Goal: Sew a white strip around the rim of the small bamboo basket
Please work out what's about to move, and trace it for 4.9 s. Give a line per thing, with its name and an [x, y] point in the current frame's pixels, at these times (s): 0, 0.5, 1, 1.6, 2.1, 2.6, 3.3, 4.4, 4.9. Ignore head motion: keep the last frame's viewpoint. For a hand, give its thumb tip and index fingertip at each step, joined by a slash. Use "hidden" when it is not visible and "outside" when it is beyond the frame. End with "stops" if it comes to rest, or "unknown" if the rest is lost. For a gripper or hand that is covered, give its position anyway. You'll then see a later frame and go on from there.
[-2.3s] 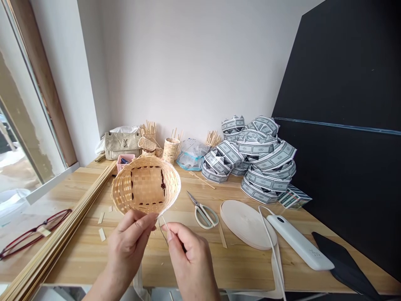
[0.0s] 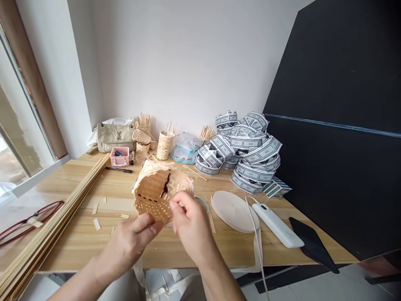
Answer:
small woven bamboo basket: [160, 192] [164, 201] [177, 215] [168, 185] [163, 181] [161, 180] [161, 182] [172, 213] [170, 209]
white fabric strip: [139, 272] [132, 252] [140, 255] [145, 235] [151, 235] [150, 236] [150, 242] [131, 255] [130, 250]
needle with brown thread: [172, 202] [228, 192] [306, 189] [174, 206] [167, 200] [165, 199] [161, 203] [357, 183] [303, 193]
left hand: [155, 230]/[166, 227] [158, 213]/[159, 222] [171, 218]/[170, 225] [159, 191]/[160, 194] [160, 196]/[161, 197] [157, 195]/[158, 194] [158, 199]/[160, 199] [160, 216]/[161, 221] [159, 212]/[159, 218]
right hand: [174, 202]/[171, 212] [236, 185]/[233, 185] [296, 184]/[296, 192] [178, 211]/[170, 205] [173, 202]/[167, 199] [172, 204]/[167, 195] [161, 204]/[163, 212] [331, 190]/[341, 184] unknown

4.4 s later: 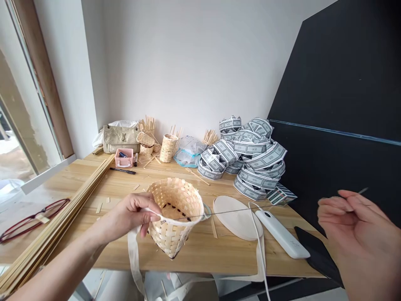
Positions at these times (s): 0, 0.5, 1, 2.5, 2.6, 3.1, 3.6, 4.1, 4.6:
small woven bamboo basket: [174, 214] [172, 211] [171, 214] [180, 201] [178, 202] [172, 209] [171, 209] stops
white fabric strip: [133, 253] [133, 248] [137, 255] [177, 226] [172, 228] [166, 248] [164, 248] stops
needle with brown thread: [362, 192] [306, 200] [252, 208] [191, 219] [187, 223] [178, 232] [178, 232] hidden hidden
left hand: [162, 217]/[163, 222] [161, 213]/[161, 219] [167, 217]/[168, 222] [164, 241]/[174, 247] [159, 246]/[165, 254] [155, 227]/[162, 225] [150, 230]/[158, 228] [149, 229]/[157, 227] [150, 226]/[157, 226]

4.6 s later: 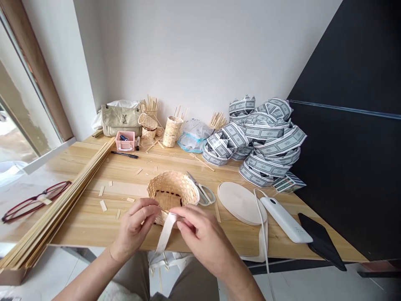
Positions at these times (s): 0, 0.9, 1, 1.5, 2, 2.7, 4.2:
small woven bamboo basket: [173, 194] [169, 193] [169, 193] [148, 179] [142, 174] [152, 179] [153, 180]
white fabric strip: [165, 234] [164, 238] [164, 238] [152, 222] [151, 219] [152, 230] [158, 231]
needle with brown thread: hidden hidden hidden [201, 203] [189, 208] hidden hidden
left hand: [154, 211]/[161, 211] [164, 212]/[163, 219] [165, 212]/[163, 219] [138, 198]/[142, 200] [136, 195]/[140, 197] [145, 199]/[147, 203] [146, 202]/[126, 171]
right hand: [181, 219]/[168, 213] [172, 214]/[167, 223] [172, 214]/[167, 224] [208, 200]/[201, 203] [193, 206]/[190, 203] [154, 207]/[149, 207] [159, 199]/[153, 206]

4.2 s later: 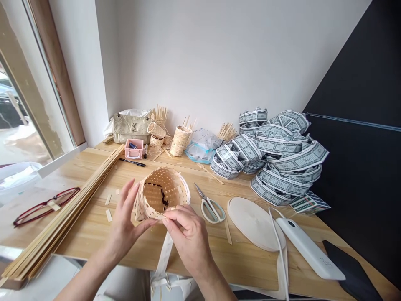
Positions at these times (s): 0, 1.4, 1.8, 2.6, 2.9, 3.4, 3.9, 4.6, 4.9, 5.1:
small woven bamboo basket: [162, 194] [157, 182] [154, 186] [162, 195] [160, 197] [160, 200] [164, 195] [160, 201] [158, 201] [152, 194]
white fabric strip: [165, 253] [155, 241] [151, 237] [157, 246] [158, 241] [157, 244] [163, 237] [159, 242] [159, 245] [156, 238]
white-handled scissors: [210, 206] [208, 204] [202, 209] [186, 224] [185, 216] [187, 200] [193, 202] [198, 207] [196, 209] [211, 208]
left hand: [153, 216]/[136, 183] [140, 213]/[142, 216] [146, 205]/[138, 209] [152, 214]/[146, 219] [146, 220]/[148, 199] [152, 228]/[150, 196] [155, 218]/[146, 179] [130, 201]/[156, 202] [134, 203]/[153, 200] [128, 198]/[141, 194]
right hand: [168, 215]/[161, 222] [214, 213]/[216, 213] unknown

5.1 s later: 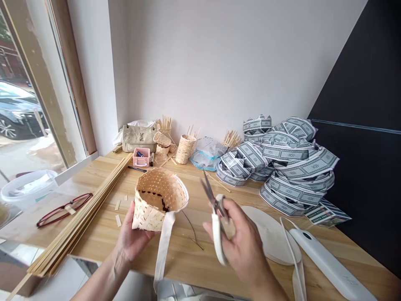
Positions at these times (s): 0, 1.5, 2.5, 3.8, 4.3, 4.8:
small woven bamboo basket: [160, 199] [162, 203] [164, 207] stops
white fabric strip: [164, 242] [165, 254] [166, 258] [167, 260] stops
white-handled scissors: [216, 213] [186, 232] [187, 235] [186, 236] [186, 237] [187, 239]
left hand: [137, 203]/[150, 200] [140, 205]/[152, 205] [142, 208]/[154, 206] stops
right hand: [203, 219]/[206, 210] [198, 243]/[197, 236] [196, 241]/[196, 240] [195, 244]/[198, 243] [196, 246]/[199, 245] [197, 246]/[201, 248]

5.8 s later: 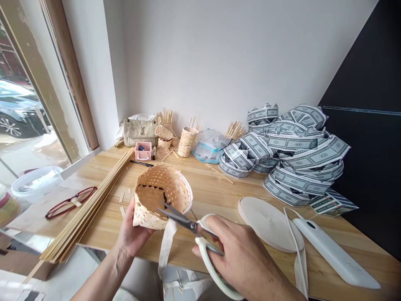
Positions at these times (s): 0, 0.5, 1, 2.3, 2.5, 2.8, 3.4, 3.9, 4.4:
small woven bamboo basket: [163, 195] [161, 197] [153, 194] [160, 198] stops
white fabric strip: [167, 242] [163, 250] [158, 246] [158, 251] [159, 252] [160, 251] [162, 251] [162, 252] [163, 255]
white-handled scissors: [196, 229] [189, 236] [197, 237] [198, 246] [199, 247] [200, 246] [195, 244] [194, 247] [194, 250]
left hand: [139, 200]/[149, 197] [139, 199]/[150, 195] [131, 198]/[143, 191] [136, 198]/[143, 194] [138, 199]/[150, 196] [138, 198]/[148, 197] [138, 200]/[146, 194] [136, 198]/[144, 192] [137, 202]/[142, 192]
right hand: [200, 245]/[206, 241] [199, 250]/[202, 244] [206, 253]/[210, 251] [213, 258]/[214, 257] [211, 258]/[214, 258] [210, 256]/[216, 259] [206, 258]/[210, 258] [203, 263]/[212, 266] [204, 267]/[211, 270]

